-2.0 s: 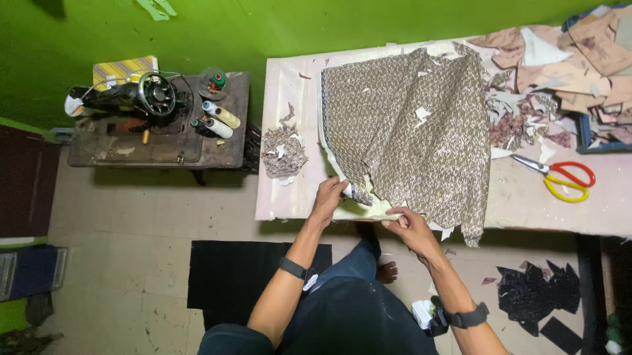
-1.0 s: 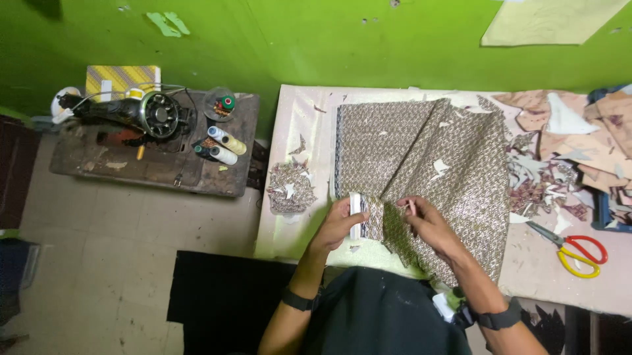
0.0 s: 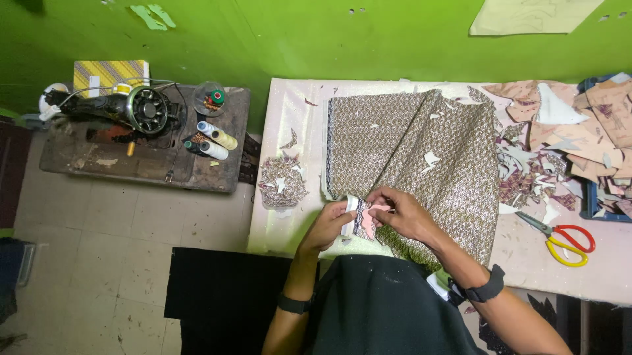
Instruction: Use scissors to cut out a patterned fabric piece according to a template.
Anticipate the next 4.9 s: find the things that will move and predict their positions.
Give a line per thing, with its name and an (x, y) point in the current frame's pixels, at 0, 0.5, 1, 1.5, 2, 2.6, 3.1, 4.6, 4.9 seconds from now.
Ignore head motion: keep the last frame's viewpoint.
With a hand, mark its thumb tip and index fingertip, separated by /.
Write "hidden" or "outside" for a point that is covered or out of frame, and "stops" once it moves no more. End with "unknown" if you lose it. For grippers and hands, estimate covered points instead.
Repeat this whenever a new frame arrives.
small pink template: (370, 217) (374, 205) (365, 202) (365, 203) (365, 207) (368, 216) (354, 225) (374, 213) (419, 230)
left hand: (356, 214)/(364, 211) (350, 207)/(359, 204) (352, 207)/(359, 202) (361, 217)/(358, 197) (364, 223)/(361, 202) (363, 216)/(360, 201) (350, 234)/(350, 198) (353, 225)/(351, 201) (323, 255)/(325, 238)
right hand: (371, 213)/(368, 205) (380, 199)/(373, 201) (371, 205)/(373, 204) (369, 207)/(373, 206) (366, 207)/(376, 190) (368, 205)/(367, 196) (377, 221)/(371, 187) (378, 215)/(384, 213) (417, 227)/(419, 217)

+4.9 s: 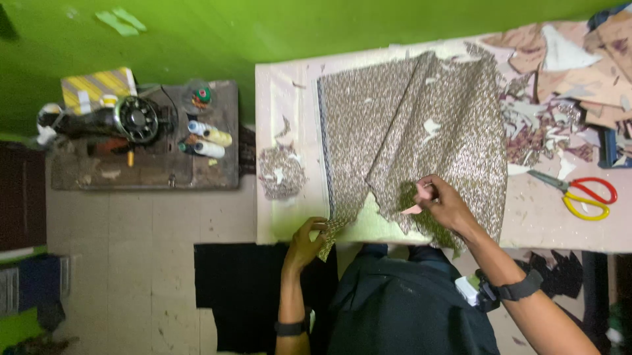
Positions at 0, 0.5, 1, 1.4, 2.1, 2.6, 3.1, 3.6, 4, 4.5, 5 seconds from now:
brown patterned fabric sheet: (417, 140) (418, 144) (419, 150) (441, 144) (454, 141) (460, 142) (453, 139) (524, 118) (477, 120) (468, 126) (474, 130)
small pink template: (419, 201) (447, 214) hidden hidden hidden hidden hidden hidden hidden hidden hidden
left hand: (323, 237)/(324, 220) (382, 224)/(370, 213) (400, 210)/(397, 214) (453, 184)/(451, 185) (407, 163)/(414, 157) (458, 181)/(462, 175) (448, 170)/(454, 162) (429, 154)/(432, 148) (424, 161)/(424, 158) (442, 178)/(428, 168) (443, 179)/(448, 173)
right hand: (416, 199)/(418, 188) (435, 222)/(438, 219) (434, 239)/(445, 218) (480, 195)/(479, 188) (525, 189)/(523, 175) (497, 215)/(510, 187) (506, 206)/(508, 197) (572, 153)/(577, 129) (512, 182)/(517, 165) (527, 185)/(533, 169) (516, 186)/(501, 169)

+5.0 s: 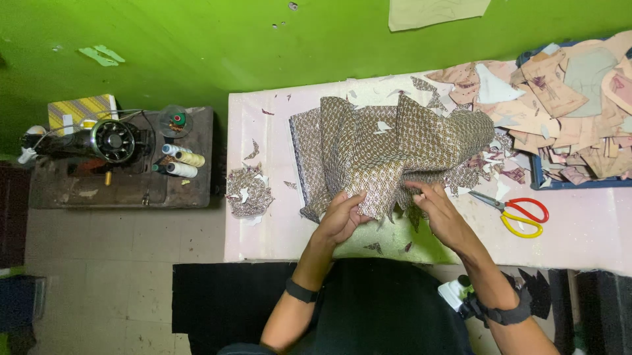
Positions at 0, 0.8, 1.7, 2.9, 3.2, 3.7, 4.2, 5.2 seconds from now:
brown patterned fabric sheet: (387, 150) (386, 152) (385, 152) (385, 152) (386, 152) (386, 152) (388, 152) (402, 148)
small pink template: hidden (389, 206) (383, 206) (380, 205) (380, 206) (379, 205) (381, 206) (372, 197)
left hand: (363, 192)/(370, 187) (362, 195)/(372, 191) (357, 189)/(374, 189) (353, 187)/(375, 187) (370, 200)/(375, 194) (376, 210)/(374, 198) (378, 210)/(375, 203) (372, 201)/(372, 193)
right hand: (419, 198)/(409, 183) (395, 198)/(389, 194) (392, 201)/(396, 193) (391, 197)/(395, 200) (392, 198)/(396, 200) (390, 199)/(394, 201) (392, 199)/(398, 204) (514, 219)/(521, 211)

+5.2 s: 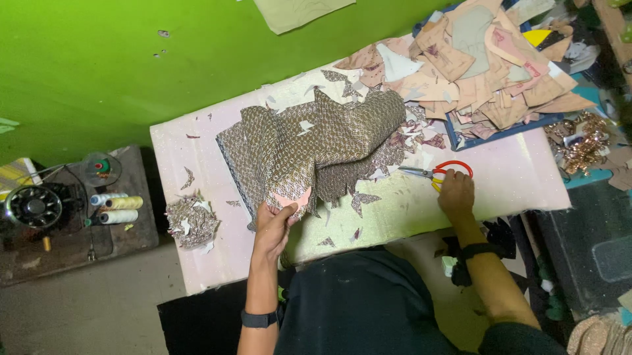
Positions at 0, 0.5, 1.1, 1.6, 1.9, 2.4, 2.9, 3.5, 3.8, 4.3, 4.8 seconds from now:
brown patterned fabric sheet: (311, 148) (303, 150) (295, 154) (291, 158) (289, 159) (286, 157) (285, 155) (291, 152) (284, 153) stops
small pink template: (294, 201) (294, 200) (292, 195) (291, 194) (293, 196) (294, 174) (295, 176) (298, 176) (290, 175) (293, 180) (297, 180)
scissors with red and yellow handles: (436, 175) (433, 181) (423, 203) (380, 213) (369, 222) (327, 243) (311, 224) (308, 220) (309, 220) (308, 217) (302, 221)
left hand: (295, 205)/(292, 197) (290, 204)/(279, 200) (288, 199)/(281, 191) (286, 199)/(277, 191) (288, 200)/(281, 194) (293, 179)/(283, 178) (297, 181)/(287, 179) (299, 181)/(288, 182) (293, 180)/(282, 177) (294, 185)/(285, 178) (298, 185)/(289, 180)
right hand: (446, 186)/(449, 177) (433, 192)/(455, 180) (431, 221)/(442, 215) (381, 217)/(393, 230) (372, 232)/(382, 243) (342, 240)/(332, 254) (327, 219)/(314, 229) (323, 216)/(308, 227) (323, 216)/(309, 227) (324, 212)/(309, 223) (322, 214)/(306, 230)

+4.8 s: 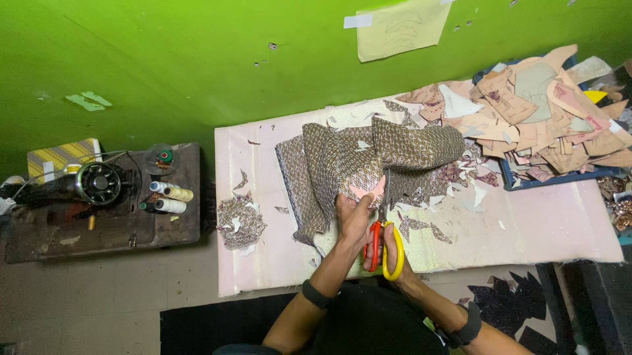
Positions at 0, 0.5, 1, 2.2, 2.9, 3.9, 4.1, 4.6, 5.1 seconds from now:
small pink template: (369, 190) (368, 193) (367, 193) (360, 200) (350, 200) (340, 205) (339, 210) (337, 214) (342, 217)
scissors with red and yellow handles: (382, 227) (382, 227) (383, 227) (380, 227) (383, 228) (402, 217) stops
left hand: (371, 195)/(360, 190) (368, 197)/(358, 190) (369, 198)/(357, 192) (362, 205)/(350, 192) (350, 205)/(339, 191) (336, 207)/(330, 188) (338, 212)/(334, 186) (334, 216)/(332, 188) (339, 220)/(338, 191)
right hand: (393, 225)/(369, 241) (397, 224)/(365, 238) (395, 224)/(370, 243) (388, 226)/(368, 244) (391, 225)/(374, 246) (415, 217)/(412, 234) (413, 215)/(415, 230) (411, 217)/(401, 216) (406, 225)/(411, 222)

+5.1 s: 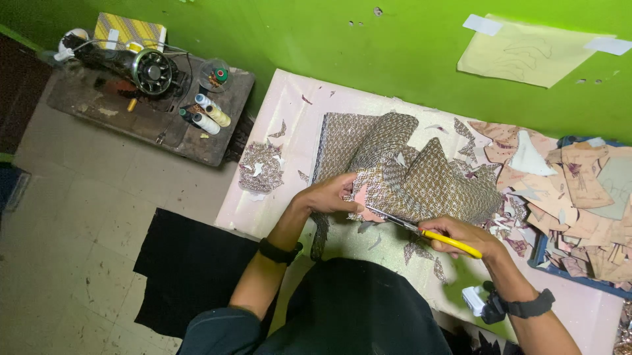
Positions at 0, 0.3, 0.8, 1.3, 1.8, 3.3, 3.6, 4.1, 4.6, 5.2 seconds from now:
brown patterned fabric sheet: (401, 173) (400, 173) (398, 174) (397, 175) (398, 175) (397, 180) (395, 181) stops
small pink template: (365, 208) (367, 207) (370, 211) (372, 212) (376, 214) (397, 215) (395, 215) (396, 216) (397, 219) (379, 228)
scissors with red and yellow handles: (423, 232) (421, 230) (417, 232) (415, 231) (412, 230) (406, 238) (404, 237) (403, 239) (405, 241) (419, 244)
left hand: (362, 210)/(372, 182) (364, 210)/(376, 183) (366, 216)/(379, 183) (367, 217)/(381, 187) (373, 219)/(386, 192) (394, 220)/(394, 189) (391, 220)/(391, 193) (390, 221)/(393, 188) (392, 222)/(394, 189) (373, 235)/(382, 205)
right hand: (425, 246)/(429, 245) (425, 245)/(430, 244) (422, 242)/(428, 243) (420, 246)/(423, 246) (414, 251)/(418, 241) (416, 254)/(399, 252) (408, 251)/(398, 253) (414, 251)/(392, 255) (408, 248)/(395, 256) (433, 255)/(412, 259)

